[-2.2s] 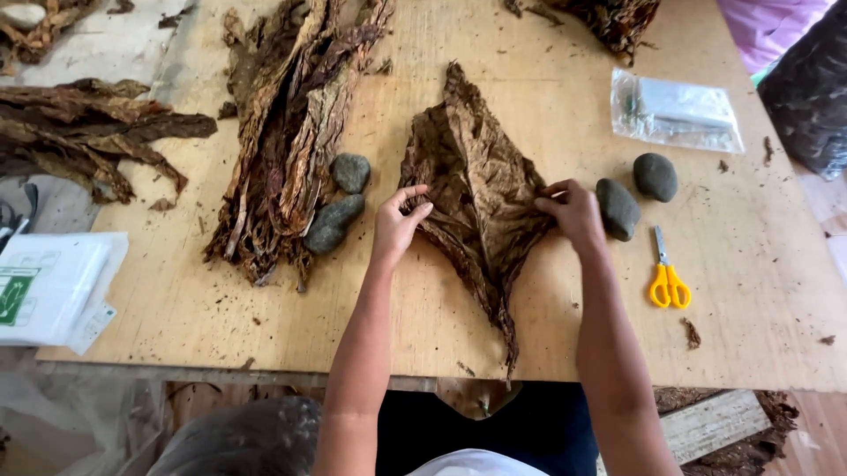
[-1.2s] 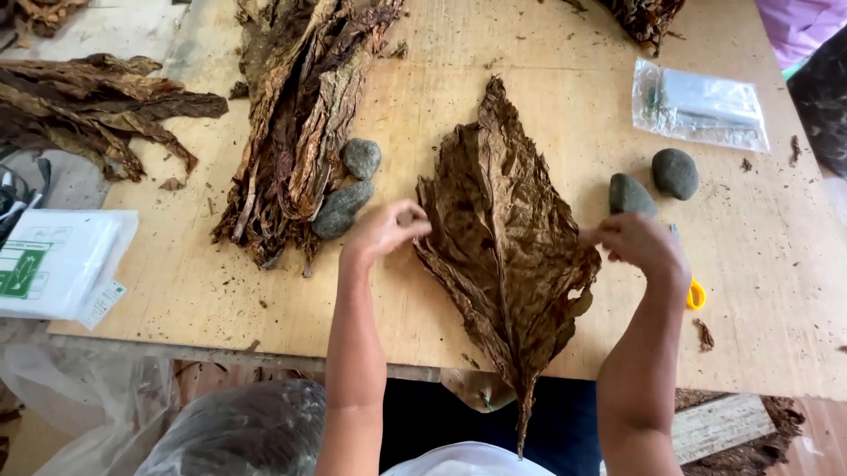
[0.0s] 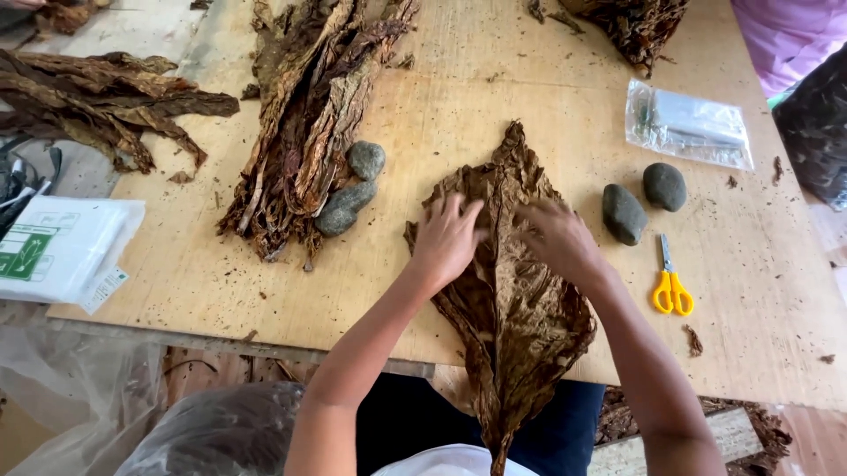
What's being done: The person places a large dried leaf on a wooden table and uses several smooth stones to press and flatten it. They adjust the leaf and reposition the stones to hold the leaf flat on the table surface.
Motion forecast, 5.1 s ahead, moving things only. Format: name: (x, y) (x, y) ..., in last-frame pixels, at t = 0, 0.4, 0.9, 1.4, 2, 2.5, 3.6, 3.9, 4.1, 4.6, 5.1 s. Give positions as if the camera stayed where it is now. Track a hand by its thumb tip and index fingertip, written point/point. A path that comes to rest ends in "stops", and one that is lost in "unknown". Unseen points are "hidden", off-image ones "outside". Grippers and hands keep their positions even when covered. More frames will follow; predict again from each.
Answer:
large dried tobacco leaf: (506, 284) (498, 270) (497, 278) (495, 294) (495, 347) (491, 327) (490, 307) (483, 302) (486, 299) (487, 293) (481, 296)
left hand: (483, 233)/(479, 207) (490, 192)/(477, 163) (479, 205)/(477, 175) (477, 230)/(476, 198) (475, 290)/(472, 254) (482, 206)/(464, 195) (459, 187)/(448, 184) (454, 179)/(453, 175) (454, 178)/(448, 176) (457, 157)/(443, 181) (478, 155)/(467, 150)
right hand: (514, 232)/(511, 207) (488, 183)/(511, 148) (479, 198)/(495, 168) (478, 218)/(493, 190) (477, 278)/(489, 247) (482, 233)/(484, 208) (469, 219)/(486, 192) (466, 219)/(485, 195) (463, 214)/(481, 182) (462, 208)/(478, 182) (452, 220)/(471, 177)

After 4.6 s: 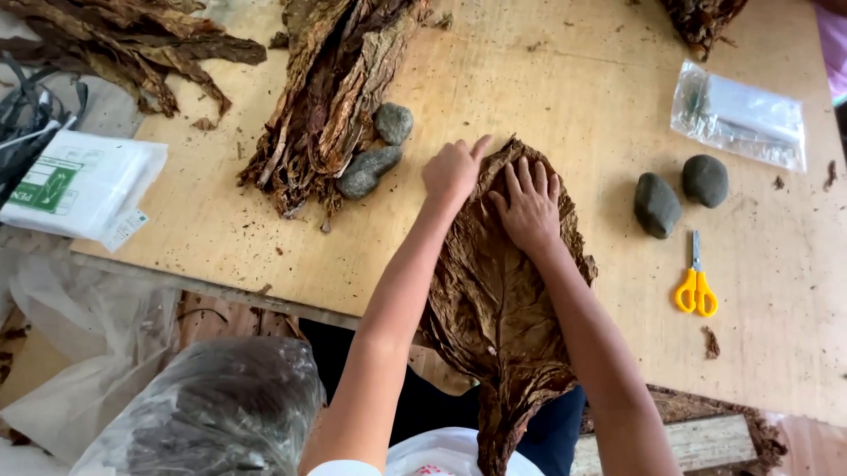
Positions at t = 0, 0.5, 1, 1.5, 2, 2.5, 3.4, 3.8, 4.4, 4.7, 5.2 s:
oblong dark gray stone: (656, 205) (656, 205) (656, 205) (656, 205) (656, 205) (605, 199) (506, 187) (518, 167) (525, 167) stops
left hand: (488, 139)/(470, 163) (511, 138)/(499, 132) (510, 134)/(496, 129) (540, 239)/(519, 187) (547, 260)/(546, 209) (552, 256)/(543, 203) (547, 252)/(539, 208) (550, 254)/(539, 212) (516, 292)/(523, 255) (446, 387)/(479, 333) (442, 361)/(479, 355)
right hand: (488, 194)/(507, 167) (476, 205)/(501, 162) (476, 201)/(497, 169) (521, 202)/(514, 173) (490, 147)/(509, 141) (607, 180)/(627, 163) (499, 200)/(506, 175) (507, 185)/(518, 155) (561, 317)/(568, 279) (581, 392)/(593, 355) (563, 382)/(561, 363)

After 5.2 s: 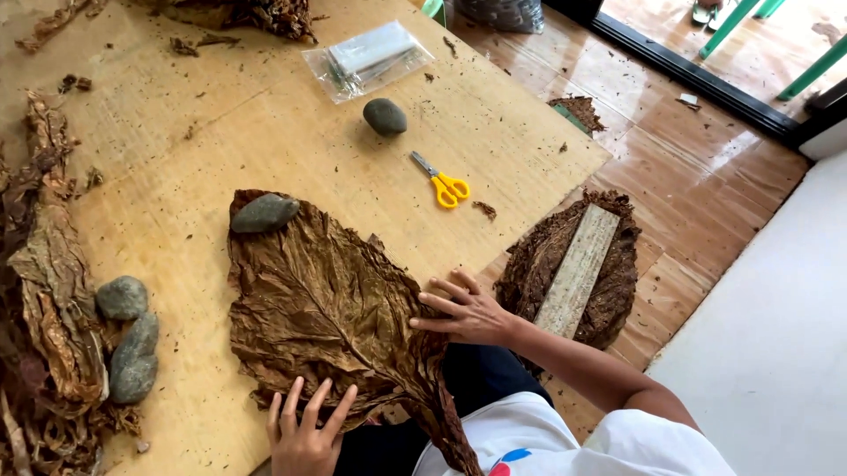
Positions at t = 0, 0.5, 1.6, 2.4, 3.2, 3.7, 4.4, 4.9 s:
large dried tobacco leaf: (337, 317) (345, 323) (327, 341) (314, 342) (316, 338) (316, 345) (302, 316) (267, 352)
left hand: (341, 418)/(353, 386) (358, 431)/(352, 405) (336, 404)/(338, 402) (315, 402)/(320, 415) (262, 422)/(280, 439) (292, 434)/(294, 430) (255, 424)/(253, 437) (302, 458)/(310, 434)
right hand: (442, 326)/(413, 323) (443, 328)/(414, 321) (419, 341)/(410, 328) (427, 300)/(427, 300) (406, 267)/(447, 271) (447, 292)/(433, 285) (406, 274)/(426, 263) (421, 282)/(412, 239)

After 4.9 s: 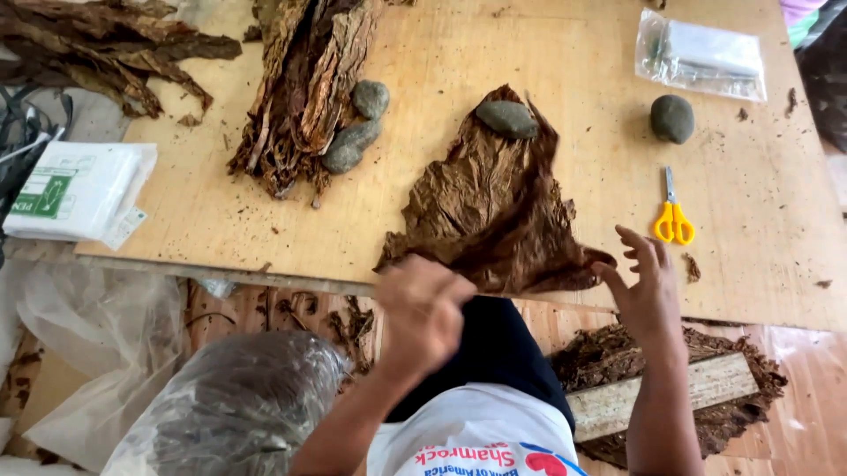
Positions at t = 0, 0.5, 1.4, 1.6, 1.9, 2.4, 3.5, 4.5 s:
large dried tobacco leaf: (490, 212) (486, 188) (482, 108) (485, 77) (490, 49) (490, 31) (503, 94) (513, 96)
left hand: (453, 301)/(464, 291) (536, 286)/(526, 231) (534, 179)/(522, 141) (534, 144)/(521, 111) (537, 102)/(526, 73) (535, 89)/(528, 60) (520, 157)/(500, 112) (557, 157)/(552, 104)
right hand: (596, 268)/(623, 230) (514, 232)/(520, 190) (483, 107)/(495, 73) (485, 77)/(497, 46) (487, 41)/(498, 15) (489, 32)/outside (538, 155)/(548, 117) (579, 87)/(600, 85)

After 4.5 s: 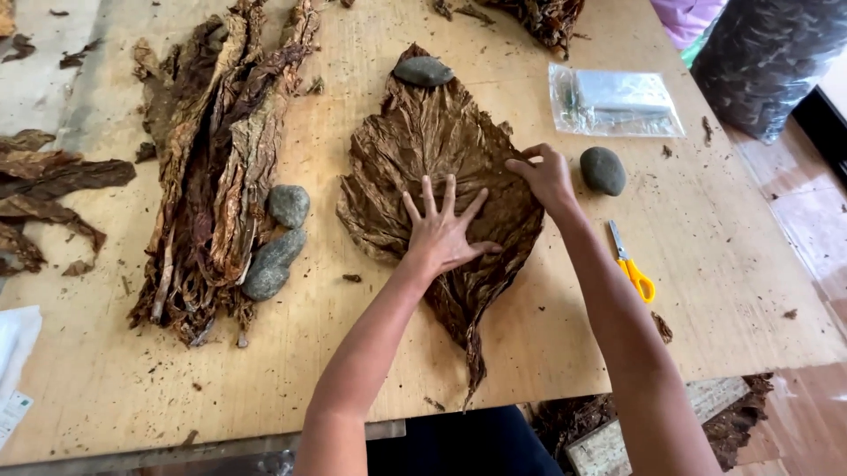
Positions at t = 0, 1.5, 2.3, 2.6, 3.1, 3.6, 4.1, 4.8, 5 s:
large dried tobacco leaf: (441, 192) (449, 183) (443, 200) (431, 198) (408, 209) (420, 191) (414, 188) (413, 187) (407, 187)
round dark gray stone: (602, 171) (546, 157) (525, 182) (511, 182) stops
left hand: (501, 249)/(483, 190) (545, 221)/(503, 167) (379, 189)/(348, 182) (351, 208)/(336, 212) (307, 233)/(309, 218) (326, 244)/(340, 235) (322, 238)/(329, 228) stops
right hand: (507, 161)/(527, 153) (539, 153)/(545, 129) (457, 211)/(454, 183) (406, 280)/(396, 234) (404, 160)/(403, 148) (360, 128)/(365, 108) (342, 131)/(350, 110) (351, 141)/(349, 129) (333, 150)/(340, 124)

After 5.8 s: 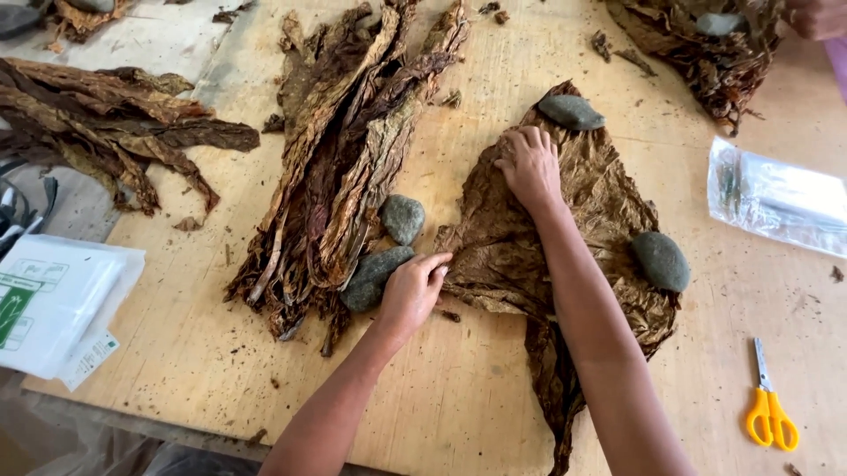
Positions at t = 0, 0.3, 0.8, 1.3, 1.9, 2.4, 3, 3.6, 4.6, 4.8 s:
left hand: (442, 269)/(451, 260) (443, 271)/(452, 262) (442, 272)/(453, 261) (443, 273)/(455, 264) (443, 272)/(454, 263) (442, 270)/(454, 260) (455, 280)/(452, 251) (442, 286)/(455, 253) stops
right hand: (496, 164)/(506, 136) (485, 162)/(508, 137) (506, 135)/(533, 116) (491, 147)/(509, 126) (497, 162)/(504, 154) (470, 217)/(475, 180) (472, 202)/(476, 171) (479, 183)/(506, 142) (541, 132)/(574, 106) (542, 133)/(576, 102)

